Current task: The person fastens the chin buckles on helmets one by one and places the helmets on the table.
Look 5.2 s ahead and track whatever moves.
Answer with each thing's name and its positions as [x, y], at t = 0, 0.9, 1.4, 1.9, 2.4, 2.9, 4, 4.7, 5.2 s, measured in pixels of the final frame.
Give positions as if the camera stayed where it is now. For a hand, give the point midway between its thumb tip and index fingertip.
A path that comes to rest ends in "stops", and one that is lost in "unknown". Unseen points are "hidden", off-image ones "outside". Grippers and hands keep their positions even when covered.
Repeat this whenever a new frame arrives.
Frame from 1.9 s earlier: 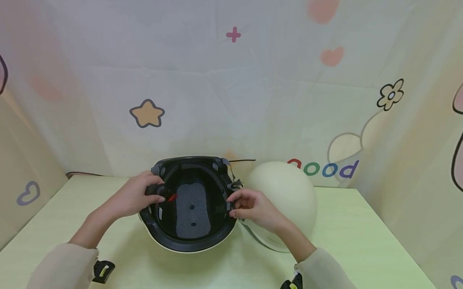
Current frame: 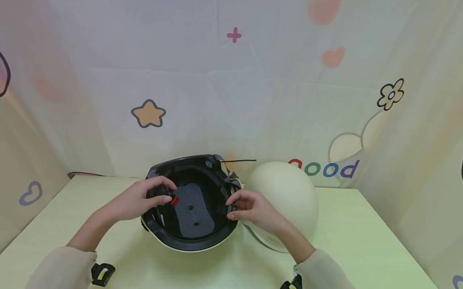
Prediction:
left hand: [180, 192] [187, 191] [190, 196] [191, 201] [189, 203] [192, 204] [194, 207] [197, 209] [198, 211]
right hand: [231, 206] [211, 204] [211, 201] [210, 202] [210, 204] [212, 205] [211, 209] stops

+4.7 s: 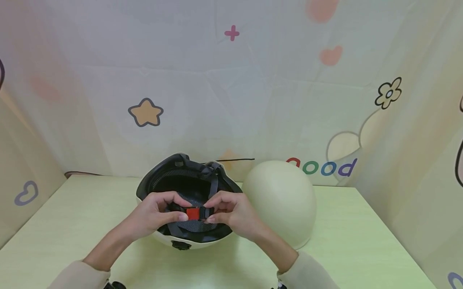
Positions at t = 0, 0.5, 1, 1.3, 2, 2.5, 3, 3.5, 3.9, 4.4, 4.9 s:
left hand: [195, 208] [196, 210] [196, 206] [196, 204] [182, 201] [153, 188] [149, 191] [148, 189] [151, 187] [159, 194] [157, 192]
right hand: [211, 209] [209, 211] [210, 208] [211, 206] [211, 209] [206, 215] [189, 231] [185, 233] [188, 233] [197, 207] [206, 189]

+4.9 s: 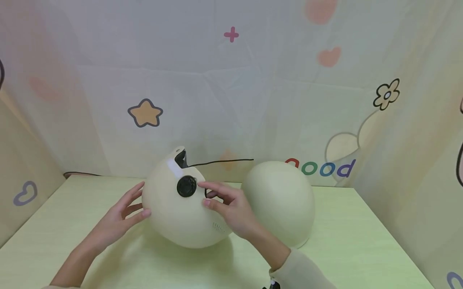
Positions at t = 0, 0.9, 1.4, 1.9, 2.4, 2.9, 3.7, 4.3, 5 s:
cream helmet with black lining: [188, 201] [190, 199] [192, 197] [196, 195] [196, 195] [194, 193] [201, 196] [192, 203] [188, 204]
right hand: [205, 190] [211, 192] [216, 188] [229, 180] [230, 178] [234, 176] [243, 181] [235, 202] [229, 209]

